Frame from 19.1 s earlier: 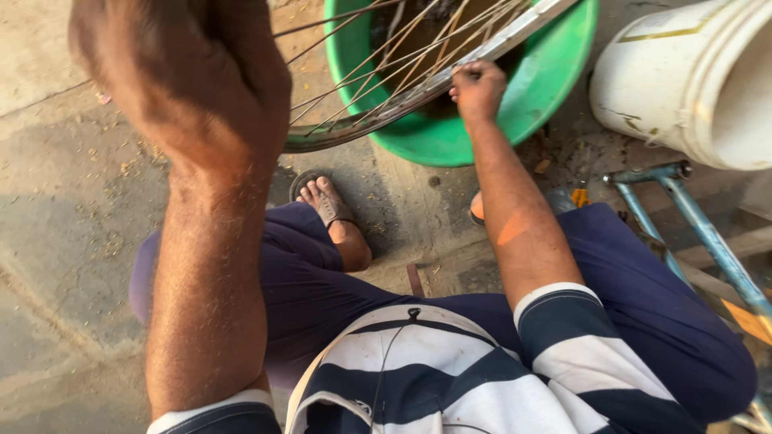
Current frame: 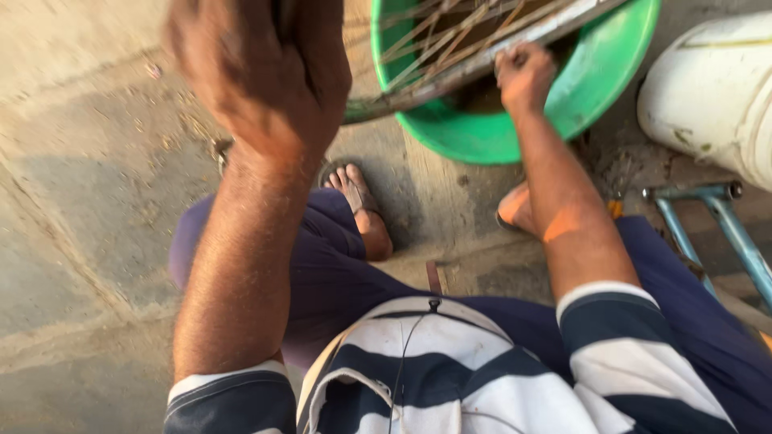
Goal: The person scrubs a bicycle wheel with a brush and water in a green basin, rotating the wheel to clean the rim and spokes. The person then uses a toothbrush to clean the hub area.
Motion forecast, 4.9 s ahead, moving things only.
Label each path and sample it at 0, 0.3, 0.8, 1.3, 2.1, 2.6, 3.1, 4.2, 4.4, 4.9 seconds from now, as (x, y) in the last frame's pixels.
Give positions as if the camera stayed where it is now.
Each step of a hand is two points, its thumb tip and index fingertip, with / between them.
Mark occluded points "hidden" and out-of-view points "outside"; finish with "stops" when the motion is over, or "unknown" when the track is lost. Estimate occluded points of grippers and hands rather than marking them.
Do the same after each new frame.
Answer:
metal spoked bicycle wheel: (446, 42) outside outside outside (482, 86) (457, 140) (498, 132) (507, 7) (486, 22) (432, 8)
small scrubbing brush: (513, 57) (518, 53) (524, 37) (529, 24) (566, 43) (580, 127) (558, 127) (478, 83) (517, 40) (467, 66)
left hand: outside outside outside (400, 7)/outside (425, 5)/outside outside (457, 34)/(420, 45) (393, 11)/outside (380, 29)/outside (308, 49)/outside
right hand: (527, 39)/(532, 45) (507, 58)/(518, 54) (507, 40)/(510, 41) (523, 41)/(528, 27) (566, 43)/(568, 38) (572, 121)/(573, 122) (546, 134)/(555, 121) (475, 87)/(477, 77) (523, 44)/(531, 36) (466, 61)/(471, 56)

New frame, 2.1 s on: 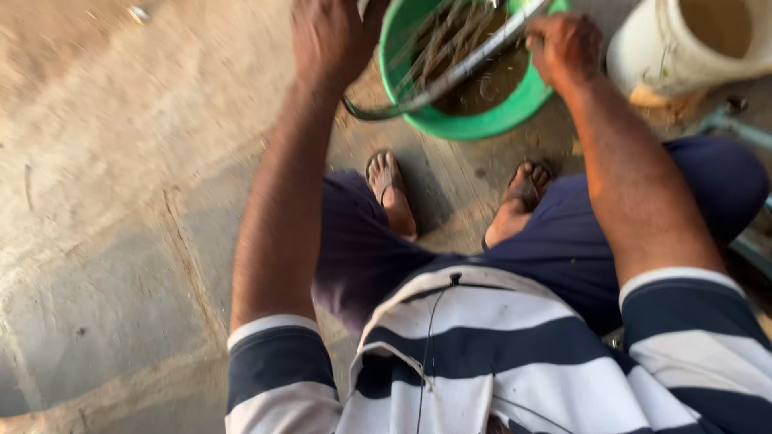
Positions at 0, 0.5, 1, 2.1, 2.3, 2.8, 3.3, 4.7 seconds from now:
metal spoked bicycle wheel: (440, 42) (420, 60) (422, 25) outside outside outside outside outside
small scrubbing brush: (532, 39) (601, 116) (574, 117) (502, 111) (523, 71) (492, 104) (467, 110) (504, 92)
left hand: (388, 0)/outside outside outside outside outside (331, 23)/outside (331, 55)/(298, 36) outside
right hand: (532, 38)/(532, 35) (590, 112)/(593, 115) (564, 124)/(572, 114) (501, 115)/(500, 107) (529, 72)/(533, 65) (491, 101)/(493, 96) (466, 115)/(474, 108) (509, 76)/(520, 77)

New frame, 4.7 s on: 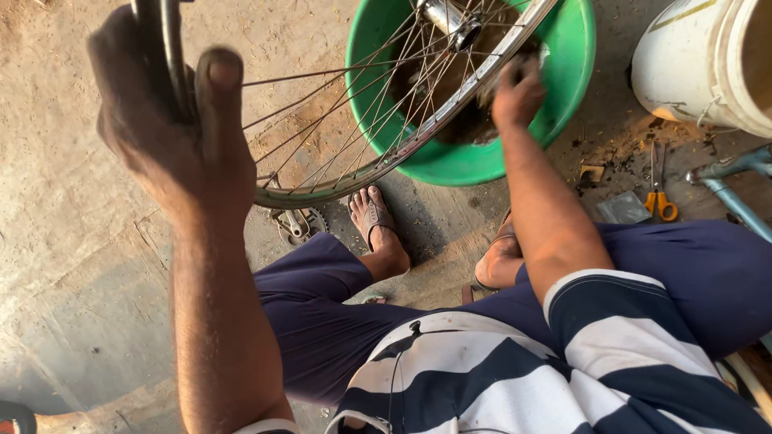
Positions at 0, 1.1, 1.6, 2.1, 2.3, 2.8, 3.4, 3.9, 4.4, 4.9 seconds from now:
metal spoked bicycle wheel: (368, 72) (351, 89) (390, 80) (361, 78) (376, 14) (376, 13) (375, 57) (353, 71) (369, 52) (361, 22)
small scrubbing brush: (504, 76) (514, 31) (474, 93) (532, 25) (489, 62) (457, 116) (466, 97) (502, 67) (463, 92) (469, 89)
left hand: (222, 85)/(162, 39) (249, 112)/(183, 78) (290, 186)/(273, 175) (217, 158)/(181, 139) (254, 203)/(234, 195) (237, 100)/(130, 71) (276, 201)/(262, 195) (240, 97)/(175, 68) (259, 191)/(234, 186) (263, 106)/(179, 62)
right hand: (511, 57)/(524, 55) (516, 34)/(530, 12) (472, 106)/(477, 92) (525, 23)/(538, 12) (486, 62)/(491, 58) (466, 114)/(465, 103) (466, 93)/(469, 81) (495, 67)/(498, 59) (460, 97)/(463, 86) (472, 83)/(467, 84)

